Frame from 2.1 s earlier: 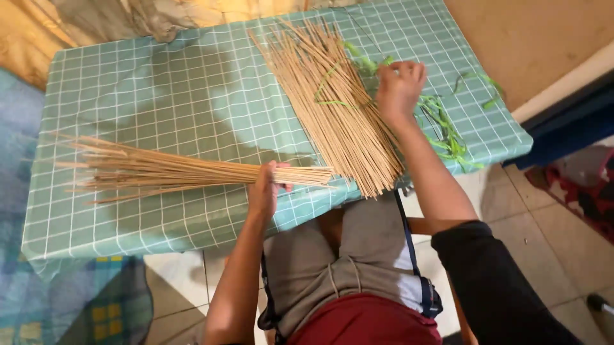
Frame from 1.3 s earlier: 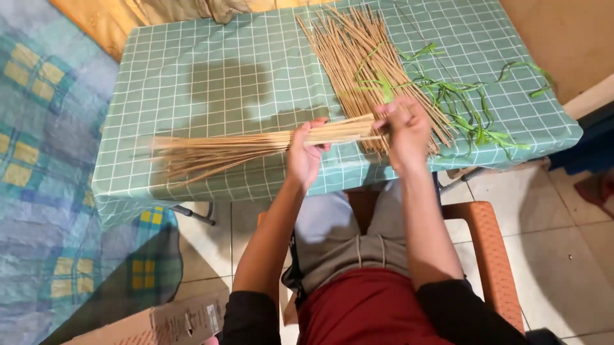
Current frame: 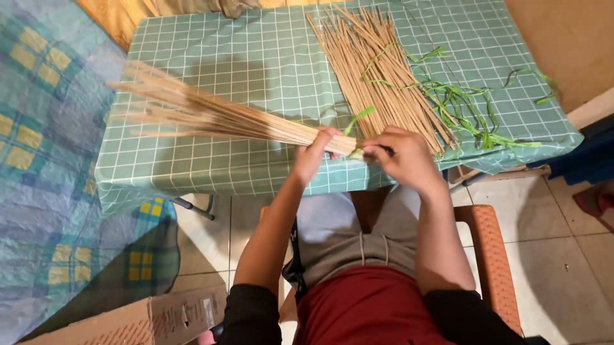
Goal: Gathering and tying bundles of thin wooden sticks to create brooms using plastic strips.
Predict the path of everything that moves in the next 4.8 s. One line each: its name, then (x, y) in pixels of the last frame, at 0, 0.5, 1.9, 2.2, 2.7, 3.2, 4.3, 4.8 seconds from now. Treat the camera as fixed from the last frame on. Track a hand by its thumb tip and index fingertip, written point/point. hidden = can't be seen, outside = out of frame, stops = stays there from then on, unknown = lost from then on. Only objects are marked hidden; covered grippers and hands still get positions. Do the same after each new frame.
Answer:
bundle of thin wooden sticks: (240, 120) (274, 130) (278, 136) (257, 157) (282, 157) (270, 154) (289, 160) (269, 158)
green plastic strip: (353, 127) (351, 128) (354, 137) (338, 143) (351, 162) (361, 162) (353, 165) (355, 165)
left hand: (333, 130)/(340, 132) (327, 120)/(336, 123) (332, 127)/(341, 125) (325, 137)/(329, 134) (337, 158)/(340, 149) (345, 161)/(347, 155) (338, 159)/(338, 153) (339, 160)/(340, 157)
right hand: (367, 148)/(365, 146) (351, 157)/(345, 160) (372, 160)/(364, 151) (369, 174)/(364, 172) (380, 165)/(369, 157) (383, 159)/(372, 155) (366, 183)/(360, 183) (361, 154)/(360, 158)

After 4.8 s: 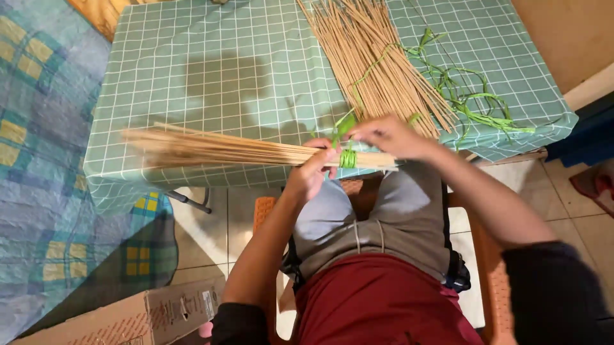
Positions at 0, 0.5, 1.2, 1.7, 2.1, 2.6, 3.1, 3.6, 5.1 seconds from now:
bundle of thin wooden sticks: (261, 152) (258, 150) (224, 159) (215, 153) (220, 148) (224, 155) (221, 151) (218, 151) (231, 123)
green plastic strip: (347, 156) (338, 163) (333, 146) (327, 141) (336, 140) (334, 136) (333, 153) (330, 150) (333, 160)
left hand: (332, 152)/(332, 149) (323, 153)/(322, 147) (321, 140)/(319, 132) (314, 135)/(313, 130) (321, 140)/(319, 135) (327, 147)/(327, 140) (324, 141)/(326, 142) (333, 145)/(331, 147) (332, 145)/(325, 144)
right hand: (353, 144)/(352, 149) (354, 158)/(356, 161) (348, 149)/(351, 151) (332, 137)/(332, 134) (330, 146)/(341, 134) (336, 144)/(338, 137) (337, 151)/(331, 145) (338, 149)/(335, 140) (341, 144)/(340, 137)

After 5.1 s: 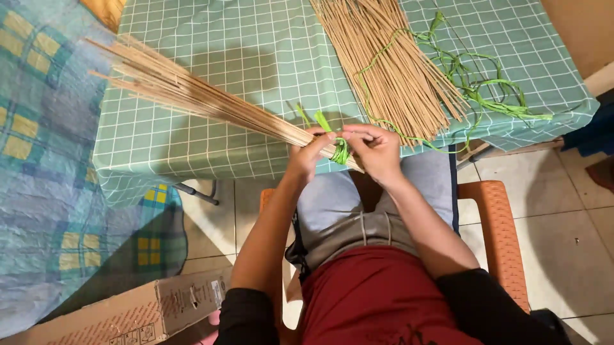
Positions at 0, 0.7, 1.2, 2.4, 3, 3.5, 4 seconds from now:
bundle of thin wooden sticks: (235, 112) (236, 118) (218, 123) (314, 70) (319, 74) stops
green plastic strip: (339, 149) (338, 145) (307, 135) (334, 111) (340, 130) stops
thin green plastic strip: (360, 73) (360, 73) (360, 73) (360, 73) (360, 73) (360, 73) (374, 69)
left hand: (337, 135)/(331, 133) (320, 126)/(317, 133) (278, 114)/(286, 119) (320, 127)/(313, 113) (316, 123)/(315, 115) (318, 124)/(318, 119) (318, 127)/(319, 124)
right hand: (347, 133)/(345, 125) (359, 132)/(364, 135) (399, 116)/(399, 116) (335, 126)/(331, 108) (386, 119)/(393, 110) (392, 124)/(398, 113) (418, 105)/(407, 104)

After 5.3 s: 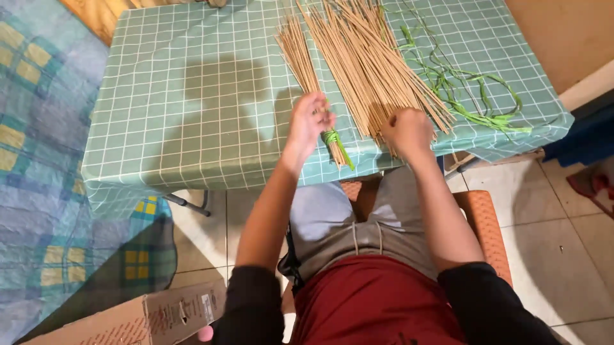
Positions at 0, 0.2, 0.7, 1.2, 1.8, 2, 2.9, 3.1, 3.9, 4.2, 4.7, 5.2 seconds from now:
small bunch of thin wooden sticks: hidden hidden hidden (324, 86) (323, 76) (331, 71) (334, 78) (326, 68) (332, 65) (323, 59) (327, 63) (326, 67)
left hand: (313, 93)/(324, 96) (319, 77)/(332, 77) (312, 90)/(318, 92) (327, 93)/(333, 94) (327, 93)/(328, 93) (330, 93)/(330, 94) (334, 92)/(333, 90) (333, 86)/(335, 88) (328, 88)/(341, 82) (320, 90)/(335, 84) (328, 92)/(338, 84) (338, 93)/(333, 93)
right hand: (387, 125)/(390, 127) (373, 127)/(381, 120) (393, 119)/(397, 102) (343, 135)/(343, 129) (371, 130)/(374, 131) (385, 122)/(394, 109) (347, 142)/(347, 125) (347, 140)/(345, 124) (388, 136)/(389, 124) (402, 123)/(404, 108) (393, 122)/(390, 114) (361, 139)/(349, 134)

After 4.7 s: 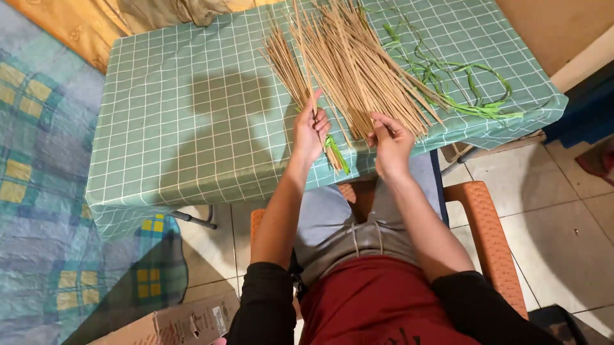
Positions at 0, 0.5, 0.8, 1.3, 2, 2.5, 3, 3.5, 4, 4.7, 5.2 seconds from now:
small bunch of thin wooden sticks: (307, 72) (306, 76) (302, 80) (296, 76) (295, 77) (297, 84) stops
left hand: (310, 100)/(321, 91) (321, 100)/(318, 100) (317, 99)/(325, 110) (310, 99)/(319, 109) (311, 96)/(322, 103) (319, 103)/(318, 107) (314, 99)/(322, 105) (299, 98)/(319, 105) (305, 96)/(322, 117) (294, 100)/(326, 113) (294, 100)/(327, 112)
right hand: (377, 124)/(373, 116) (348, 143)/(335, 139) (341, 149)/(330, 154) (366, 139)/(377, 139) (363, 146)/(358, 145) (354, 93)/(350, 101) (385, 55)/(383, 61) (358, 104)/(351, 104) (349, 115)/(349, 106) (357, 119)/(358, 111) (373, 107)/(371, 96)

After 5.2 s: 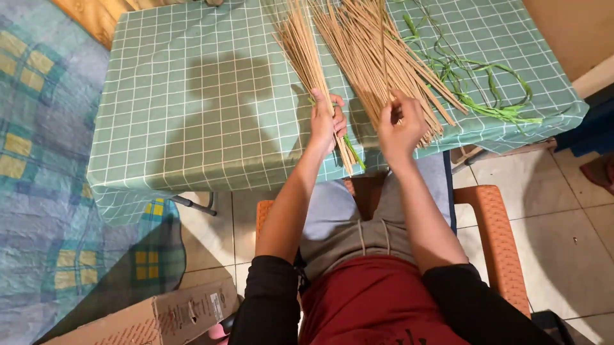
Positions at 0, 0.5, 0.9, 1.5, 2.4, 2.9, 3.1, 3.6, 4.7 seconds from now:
small bunch of thin wooden sticks: (314, 73) (314, 74) (314, 70) (311, 32) (327, 48) (335, 41) (334, 26) (337, 22) (318, 26)
left hand: (311, 90)/(343, 104) (312, 90)/(342, 104) (312, 91)/(342, 103) (320, 67)/(336, 81) (333, 100)/(355, 117) (332, 82)/(355, 103) (331, 69)/(354, 89) (346, 53)/(358, 72) (325, 30)/(342, 52)
right hand: (392, 102)/(392, 91) (403, 106)/(403, 93) (386, 114)/(383, 111) (342, 136)/(349, 118) (371, 153)/(381, 135) (372, 111)/(374, 113) (388, 86)/(389, 86) (402, 74)/(401, 78) (356, 96)/(364, 82)

